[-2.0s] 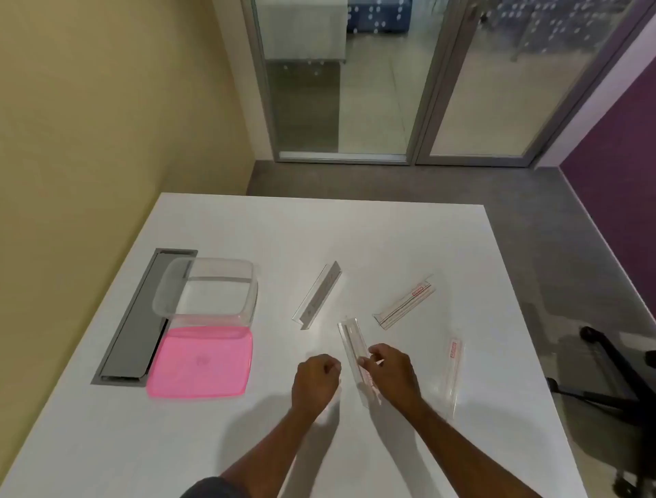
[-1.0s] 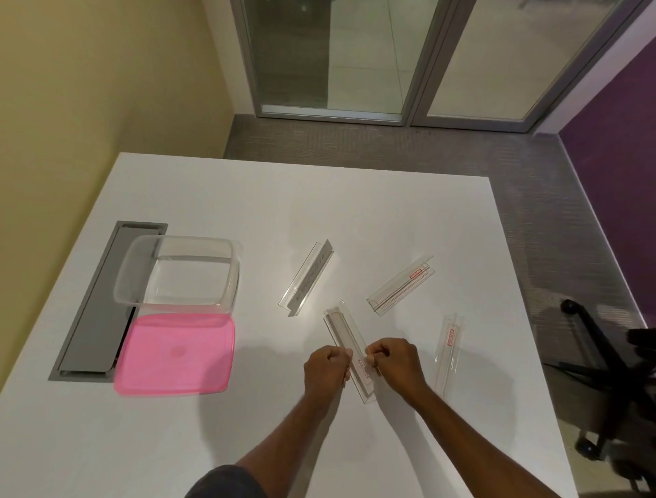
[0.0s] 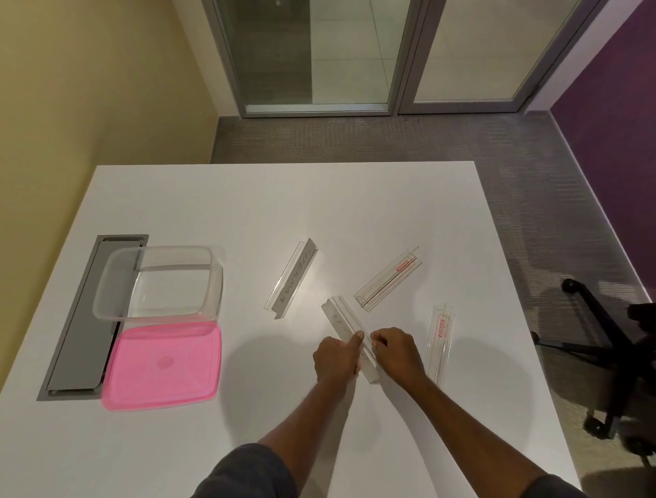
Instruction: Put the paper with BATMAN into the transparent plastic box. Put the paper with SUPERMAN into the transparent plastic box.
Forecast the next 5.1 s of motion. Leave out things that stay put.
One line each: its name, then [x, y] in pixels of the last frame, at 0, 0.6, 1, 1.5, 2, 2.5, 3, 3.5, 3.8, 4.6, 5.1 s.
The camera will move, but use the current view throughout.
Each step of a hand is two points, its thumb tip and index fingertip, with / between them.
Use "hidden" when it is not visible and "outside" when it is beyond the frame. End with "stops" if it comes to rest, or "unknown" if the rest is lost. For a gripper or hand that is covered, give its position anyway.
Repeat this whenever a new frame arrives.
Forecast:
BATMAN paper in clear holder: [351, 340] [357, 339] [358, 342] [339, 344] [224, 307] [152, 274] [164, 277] [170, 279] stops
left hand: [361, 331]/[355, 350] [324, 317]/[345, 290] [327, 314]/[342, 308] [289, 327]/[309, 307] [159, 310]/[188, 284] [92, 286]/[117, 266] [120, 277]/[132, 277] [135, 279]/[146, 274] [138, 275]/[150, 267] [248, 302]/[249, 296] [267, 309]/[270, 313]
right hand: [375, 337]/[376, 351] [353, 372]/[376, 349] [362, 372]/[377, 348] [358, 363]/[363, 335] [245, 318]/[245, 292] [176, 280]/[169, 258] [198, 272]/[189, 270] [204, 274]/[196, 273] [200, 272]/[193, 270] [286, 300]/[284, 294] [283, 316]/[287, 321]

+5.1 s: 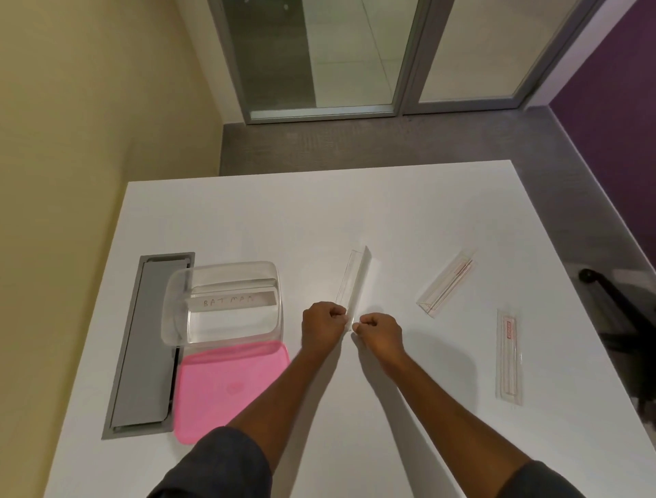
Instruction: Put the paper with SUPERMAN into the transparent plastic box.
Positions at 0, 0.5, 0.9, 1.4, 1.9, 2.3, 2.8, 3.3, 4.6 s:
SUPERMAN paper in clear holder: [355, 285] [354, 283] [347, 286] [346, 281] [272, 296] [224, 306] [218, 316] [227, 323] [209, 332]
left hand: [341, 323]/[345, 327] [340, 325]/[349, 324] [345, 332]/[349, 332] [330, 324]/[331, 314] [233, 307]/[213, 253] [183, 332]/[198, 292] [182, 337]/[195, 303] [188, 333]/[204, 309] [255, 309]/[257, 314]
right hand: [356, 329]/[365, 334] [351, 310]/[360, 320] [339, 314]/[356, 306] [345, 316]/[364, 294] [308, 322]/[306, 282] [258, 317]/[245, 281] [257, 324]/[246, 302] [256, 320]/[255, 310] [292, 316]/[296, 300]

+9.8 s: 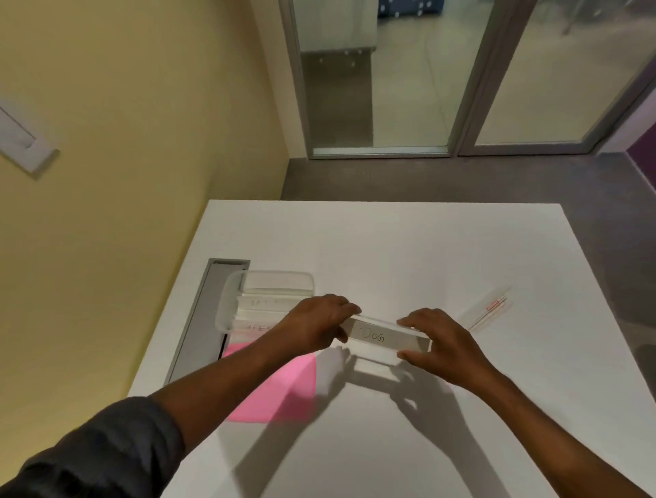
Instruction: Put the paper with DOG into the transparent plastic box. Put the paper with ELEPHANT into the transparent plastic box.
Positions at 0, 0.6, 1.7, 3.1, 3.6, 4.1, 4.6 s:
DOG paper in clear holder: [383, 337] [270, 304] [266, 323] stops
ELEPHANT paper in clear holder: [485, 312] [485, 312] [485, 312] [477, 317] [477, 320] [476, 321] [495, 329]
left hand: [338, 327]/[352, 304] [225, 301]/[251, 290] [238, 317]/[244, 316] [411, 310]/[408, 304] [450, 321]/[447, 317] [460, 326]/[457, 322] [480, 342]/[477, 345]
right hand: [399, 355]/[397, 324] [288, 317]/[288, 290] [295, 318]/[291, 312] [460, 320]/[462, 323] [467, 323]/[469, 327] [473, 333]/[471, 330] [489, 351]/[489, 352]

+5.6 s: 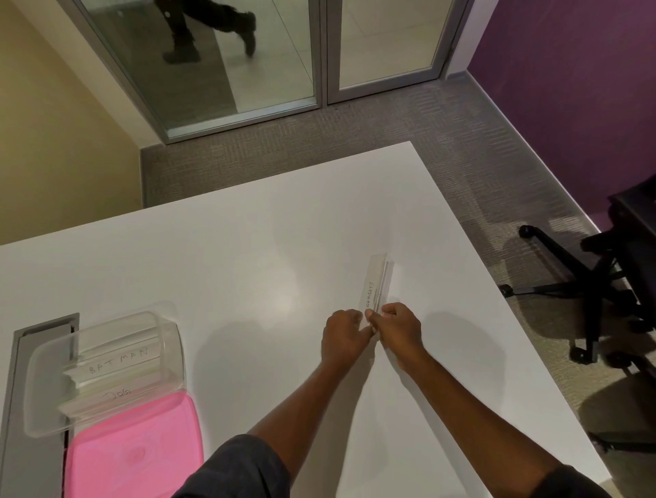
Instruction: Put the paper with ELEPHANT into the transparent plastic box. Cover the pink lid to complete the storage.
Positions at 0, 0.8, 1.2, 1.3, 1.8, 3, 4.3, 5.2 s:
ELEPHANT paper in clear holder: [376, 291] [338, 308] [339, 322] [340, 326] [339, 327] [94, 354] [113, 360] [113, 360]
pink plastic lid: [134, 454] [134, 454] [134, 454] [134, 454] [134, 454] [134, 454] [134, 454] [128, 470]
left hand: [372, 325]/[360, 336] [355, 344]/[355, 338] [311, 340]/[314, 318] [304, 337]/[309, 307] [301, 336]/[310, 324] [23, 390]/[54, 347] [18, 383]/[23, 369] outside
right hand: [371, 312]/[382, 311] [370, 317]/[361, 310] [375, 323]/[358, 312] [376, 323]/[357, 313] [375, 334]/[366, 327] [142, 344]/[116, 332] [116, 353]/[113, 332] [188, 461]/[191, 466]

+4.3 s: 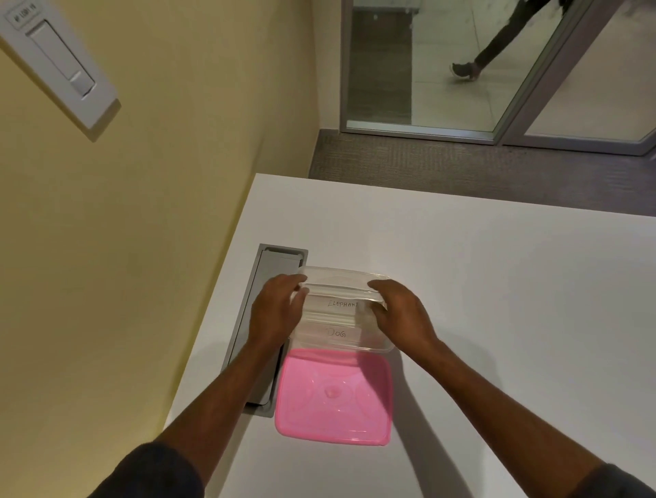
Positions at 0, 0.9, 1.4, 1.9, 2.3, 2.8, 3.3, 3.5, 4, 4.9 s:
pink plastic lid: [333, 394] [328, 402] [331, 403] [338, 336] [341, 305] [341, 304] [340, 306] [341, 307] stops
left hand: [301, 291]/[303, 281] [267, 419]/[277, 424] [249, 386]/[263, 412] [272, 330]/[271, 312] [284, 301]/[282, 288] [288, 296]/[285, 285] [290, 314]/[291, 311] [290, 314]/[291, 311] [290, 318]/[289, 313] [290, 320]/[291, 316]
right hand: [374, 303]/[373, 284] [392, 425]/[394, 431] [405, 428]/[397, 418] [408, 348]/[409, 337] [401, 310]/[400, 313] [396, 311]/[396, 311] [390, 330]/[396, 338] [391, 332]/[395, 340] [391, 330]/[395, 342] [391, 346]/[399, 350]

